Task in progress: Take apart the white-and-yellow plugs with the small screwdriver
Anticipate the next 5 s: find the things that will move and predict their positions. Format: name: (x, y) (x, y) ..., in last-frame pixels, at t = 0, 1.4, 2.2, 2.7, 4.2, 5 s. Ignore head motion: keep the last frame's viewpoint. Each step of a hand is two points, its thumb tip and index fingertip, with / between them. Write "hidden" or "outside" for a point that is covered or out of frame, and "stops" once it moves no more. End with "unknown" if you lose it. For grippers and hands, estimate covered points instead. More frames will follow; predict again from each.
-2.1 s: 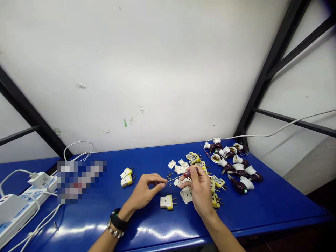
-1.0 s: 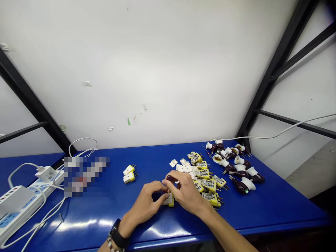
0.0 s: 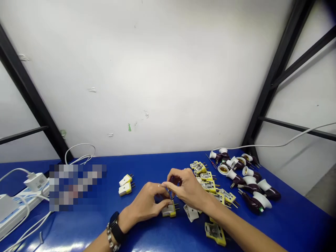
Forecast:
small red-handled screwdriver: (172, 185) (170, 186) (169, 186) (203, 154) (174, 212) (178, 204)
white-and-yellow plug: (169, 209) (169, 209) (170, 208) (161, 210) (127, 195) (127, 195)
yellow plug body: hidden hidden hidden hidden (164, 216) (168, 207)
white plug cover: (175, 172) (175, 172) (175, 172) (175, 172) (170, 172) (162, 181)
left hand: (169, 201)/(170, 205) (167, 200)/(171, 206) (166, 200)/(170, 210) (159, 213)/(162, 212) (172, 174)/(177, 171) (167, 180)/(169, 176)
right hand: (163, 183)/(166, 187) (165, 187)/(160, 181) (164, 187)/(162, 185) (195, 153)/(191, 150) (164, 235)/(166, 211) (169, 223)/(171, 202)

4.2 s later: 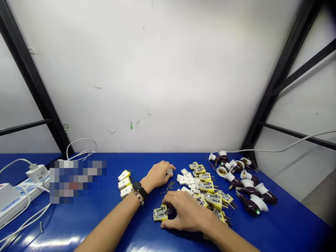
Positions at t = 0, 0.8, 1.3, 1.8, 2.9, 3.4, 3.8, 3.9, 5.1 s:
small red-handled screwdriver: (171, 210) (175, 203) (175, 203) (175, 205) (183, 179) (183, 175) (181, 174) (181, 173) (169, 184)
yellow plug body: (161, 213) (166, 205) (167, 208) stops
white plug cover: (170, 171) (162, 178) (165, 202) (164, 205) stops
small screw: hidden hidden hidden hidden hidden (163, 190) (165, 182) (165, 182) hidden
left hand: (171, 173)/(176, 170) (166, 178)/(169, 175) (160, 206)/(163, 200) (160, 212)/(167, 203) (159, 194)/(163, 190) (163, 186)/(162, 191) (165, 182)/(165, 184) (165, 183)/(166, 184) (167, 198)/(168, 205)
right hand: (161, 231)/(163, 208) (166, 221)/(169, 200) (166, 221)/(169, 202) (165, 222)/(169, 203) (176, 178)/(174, 180) (189, 163)/(183, 167) (188, 164)/(183, 169) (187, 165)/(183, 170) (161, 185)/(161, 180)

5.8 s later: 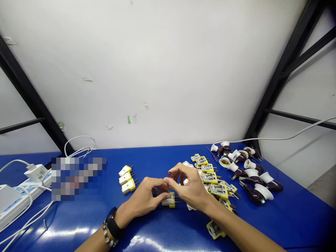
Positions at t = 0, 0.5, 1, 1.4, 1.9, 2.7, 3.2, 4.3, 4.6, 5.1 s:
small red-handled screwdriver: (170, 178) (170, 178) (176, 174) (205, 154) (213, 168) (202, 165) (173, 197) (179, 199) (179, 199) (192, 161)
yellow plug body: (171, 201) (171, 203) (171, 203) (146, 166) (143, 166) stops
white plug cover: (166, 200) (167, 201) (167, 201) (143, 166) stops
yellow plug body: hidden hidden hidden hidden (207, 169) (199, 170) (167, 208) (172, 204) stops
white plug cover: (191, 201) (191, 201) (191, 201) (191, 201) (191, 201) (186, 206) (164, 184) (168, 202) stops
left hand: (169, 193)/(169, 196) (167, 192)/(170, 198) (173, 217)/(174, 197) (145, 167)/(144, 164) (182, 202)/(193, 197) (186, 207)/(184, 200) (166, 182)/(166, 181) (167, 212)/(168, 201) (168, 204)/(169, 196) (165, 184)/(165, 188)
right hand: (165, 179)/(168, 178) (167, 177)/(164, 172) (175, 166)/(173, 163) (199, 156)/(199, 154) (210, 176)/(210, 169) (193, 170)/(194, 171) (168, 202)/(171, 201) (171, 217)/(174, 199) (174, 219)/(173, 196) (187, 158)/(181, 163)

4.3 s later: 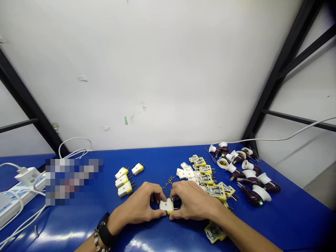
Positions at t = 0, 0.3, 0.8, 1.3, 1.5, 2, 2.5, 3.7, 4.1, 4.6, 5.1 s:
small red-handled screwdriver: (177, 202) (177, 201) (190, 163) (181, 167) (179, 168) (177, 167) (174, 181) (170, 184) stops
small screw: hidden hidden hidden (163, 179) (161, 179) (159, 176) (166, 202) hidden hidden hidden hidden
left hand: (164, 215)/(165, 204) (165, 208)/(166, 199) (163, 186)/(163, 190) (165, 179)/(164, 180) (164, 178)/(160, 180) (163, 177)/(159, 177) (166, 181)/(166, 186) (165, 197)/(167, 200) (165, 197)/(166, 202) stops
right hand: (169, 221)/(172, 202) (171, 223)/(171, 198) (184, 160)/(178, 164) (186, 157)/(180, 162) (187, 157)/(181, 162) (186, 158)/(179, 163) (169, 175)/(170, 186) (164, 184)/(167, 184) (166, 183)/(163, 181) stops

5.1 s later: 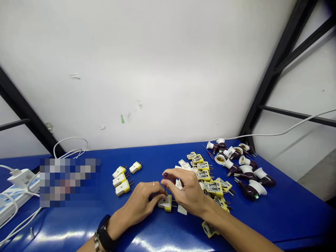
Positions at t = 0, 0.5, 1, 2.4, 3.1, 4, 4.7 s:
small red-handled screwdriver: (165, 180) (199, 148) (205, 165) (208, 165) (194, 177) (178, 199) (181, 179)
yellow plug body: (167, 204) (160, 190) (143, 170) stops
white plug cover: (163, 202) (156, 190) (140, 170) stops
yellow plug body: hidden hidden (203, 168) (203, 169) (186, 181) (170, 205) (171, 205)
white plug cover: (182, 209) (182, 209) (182, 209) (160, 192) (156, 180) (166, 204) (166, 202)
left hand: (162, 194)/(163, 200) (157, 195)/(158, 189) (169, 198)/(179, 191) (160, 198)/(163, 189) (157, 184)/(159, 179) (165, 212)/(167, 204) (162, 189)/(171, 187)
right hand: (163, 181)/(161, 177) (194, 147)/(189, 143) (206, 179)/(203, 166) (209, 172)/(204, 163) (188, 184)/(190, 183) (170, 220)/(174, 199) (172, 187)/(173, 183)

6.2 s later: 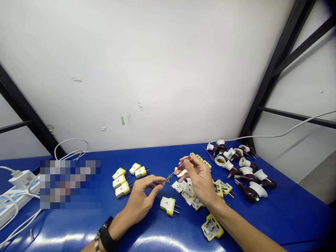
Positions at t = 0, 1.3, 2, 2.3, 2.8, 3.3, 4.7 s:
small red-handled screwdriver: (178, 169) (173, 179) (169, 181) (166, 185) (165, 182) (168, 184) (200, 157)
yellow plug body: (171, 206) (171, 207) (170, 207) (172, 204) (172, 204) (172, 205) (153, 182)
white plug cover: (166, 204) (166, 205) (166, 205) (168, 206) (167, 205) (167, 206) (148, 184)
small screw: (165, 182) (168, 200) hidden hidden hidden hidden hidden
left hand: (161, 184)/(166, 181) (169, 201)/(171, 203) (166, 196)/(168, 203) (166, 197)/(169, 205) (166, 194)/(165, 203) (164, 195)/(169, 204) (149, 184)/(147, 184)
right hand: (183, 158)/(180, 161) (171, 179)/(170, 185) (164, 185)/(164, 178) (168, 188)/(160, 175) (165, 188)/(161, 173) (165, 187)/(166, 189) (195, 155)/(192, 154)

